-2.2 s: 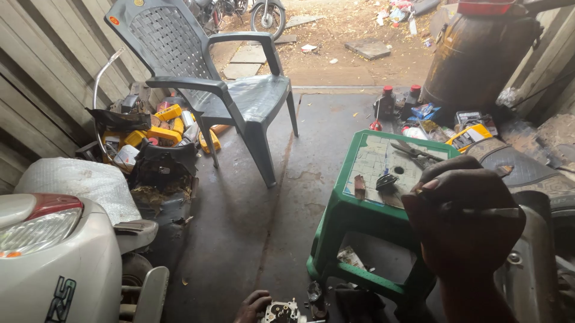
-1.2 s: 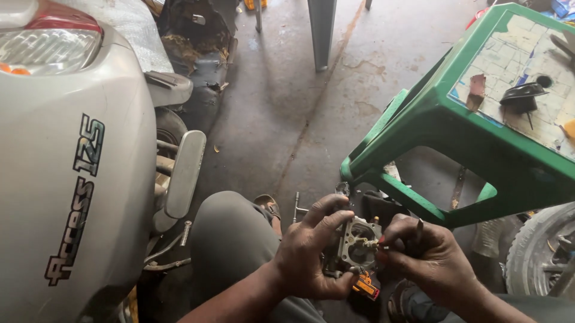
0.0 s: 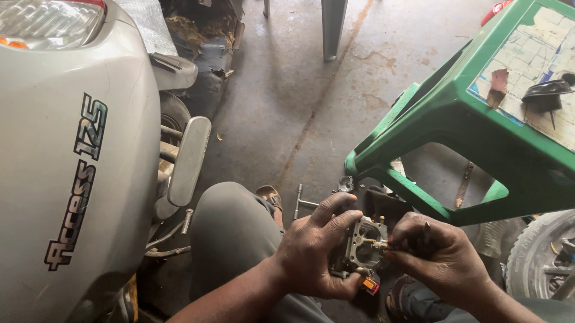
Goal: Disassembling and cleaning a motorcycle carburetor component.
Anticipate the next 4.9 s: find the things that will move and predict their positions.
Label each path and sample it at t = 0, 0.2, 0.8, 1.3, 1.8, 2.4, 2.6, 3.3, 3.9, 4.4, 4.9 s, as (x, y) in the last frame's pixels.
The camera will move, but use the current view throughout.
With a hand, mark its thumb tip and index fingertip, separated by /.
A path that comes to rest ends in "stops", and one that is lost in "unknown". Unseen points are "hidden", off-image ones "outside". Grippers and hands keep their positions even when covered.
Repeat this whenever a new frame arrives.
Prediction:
dark-handled flat screwdriver: (426, 239) (426, 239) (419, 248) (419, 251) (417, 252) (414, 249) (414, 249) (411, 249) (429, 242) (421, 240) (417, 244)
right hand: (391, 257)/(395, 248) (393, 259)/(395, 249) (393, 256)/(393, 238) (395, 256)/(394, 237) (394, 258)/(394, 239) (389, 255)/(391, 236) (387, 250)/(390, 236) (381, 249)/(382, 237) (394, 248)/(389, 235) (388, 248)/(379, 235) (386, 249)/(379, 234)

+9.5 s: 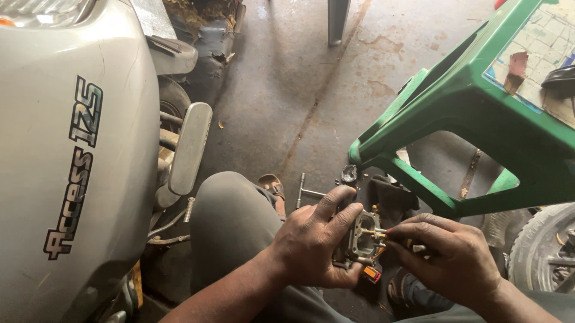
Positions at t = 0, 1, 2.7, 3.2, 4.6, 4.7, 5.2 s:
metal carburetor body: (364, 236) (366, 237) (352, 167) (343, 168) (353, 174) (351, 170) (333, 159)
dark-handled flat screwdriver: (418, 248) (400, 237) (341, 235) (349, 227) (345, 232) (348, 233) (434, 204)
left hand: (360, 266)/(355, 204) (364, 266)/(358, 204) (347, 151)/(341, 144) (336, 151)/(335, 148) (344, 156)/(343, 157) (342, 155)/(342, 155) (325, 151)/(314, 133)
right hand: (391, 248)/(392, 231) (380, 265)/(383, 198) (344, 242)/(337, 236) (347, 237)/(340, 221) (360, 232)/(346, 222) (366, 230)/(350, 228) (444, 224)/(442, 200)

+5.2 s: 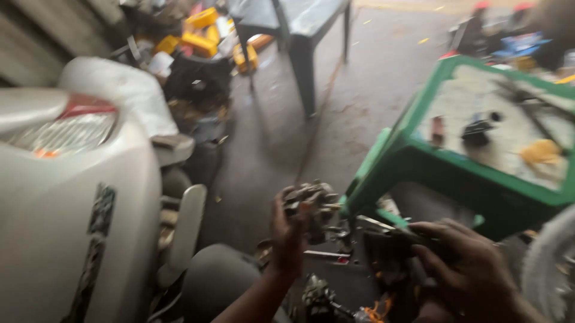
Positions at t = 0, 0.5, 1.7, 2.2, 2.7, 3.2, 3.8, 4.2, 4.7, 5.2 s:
metal carburetor body: (312, 209) (319, 211) (316, 209) (319, 211) (320, 212) (321, 213) (322, 213) (319, 209) (320, 213) (320, 219)
dark-handled flat screwdriver: (404, 235) (401, 236) (397, 242) (395, 246) (396, 248) (395, 250) (393, 251) (389, 249) (387, 254) (381, 266)
small brass jet: hidden (344, 215) (342, 219) (340, 222) (344, 224) (346, 227) (347, 227) (345, 224) (344, 228) (342, 236)
left hand: (300, 204)/(293, 188) (315, 210)/(301, 185) (331, 223)/(302, 184) (335, 227)/(302, 185) (337, 231)/(302, 185) (338, 232)/(303, 186) (339, 233)/(304, 186) (336, 230)/(301, 184) (334, 232)/(302, 185) (336, 240)/(305, 188)
right hand: (416, 253)/(410, 231) (411, 253)/(409, 230) (404, 256)/(406, 241) (403, 252)/(405, 249) (404, 257)/(401, 253) (402, 255)/(397, 253) (393, 264)/(395, 254) (388, 261)/(387, 239) (387, 270)/(386, 242) (383, 276)/(377, 263)

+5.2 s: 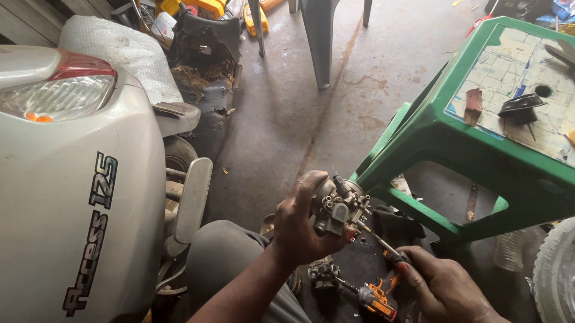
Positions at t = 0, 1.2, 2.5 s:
metal carburetor body: (340, 206) (340, 210) (343, 243)
dark-handled flat screwdriver: (398, 257) (392, 262) (416, 246)
small brass jet: (363, 226) (363, 233) (310, 223)
left hand: (356, 230)/(324, 172) (356, 232)/(329, 176) (325, 184)/(377, 217)
right hand: (400, 267)/(394, 254) (386, 265)/(390, 271) (394, 283)/(394, 235)

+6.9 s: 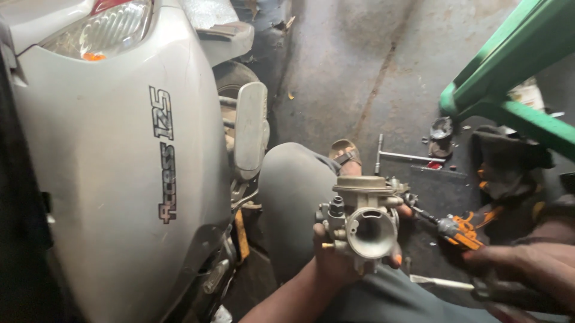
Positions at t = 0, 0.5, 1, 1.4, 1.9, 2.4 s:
metal carburetor body: (364, 222) (389, 222) (402, 225) (406, 229) (402, 224) (403, 220)
dark-handled flat screwdriver: (483, 289) (477, 219) (486, 213) (476, 215) hidden hidden
left hand: (313, 225)/(393, 210) (348, 224)/(381, 209) (361, 230)/(391, 198) (370, 237)/(409, 198) (378, 248)/(405, 189) (430, 262)/(370, 185)
right hand: (531, 298)/(518, 246) (450, 251)/(446, 216) (458, 249)/(451, 198) (428, 248)/(436, 187) (468, 215)/(460, 200) (451, 241)/(447, 225)

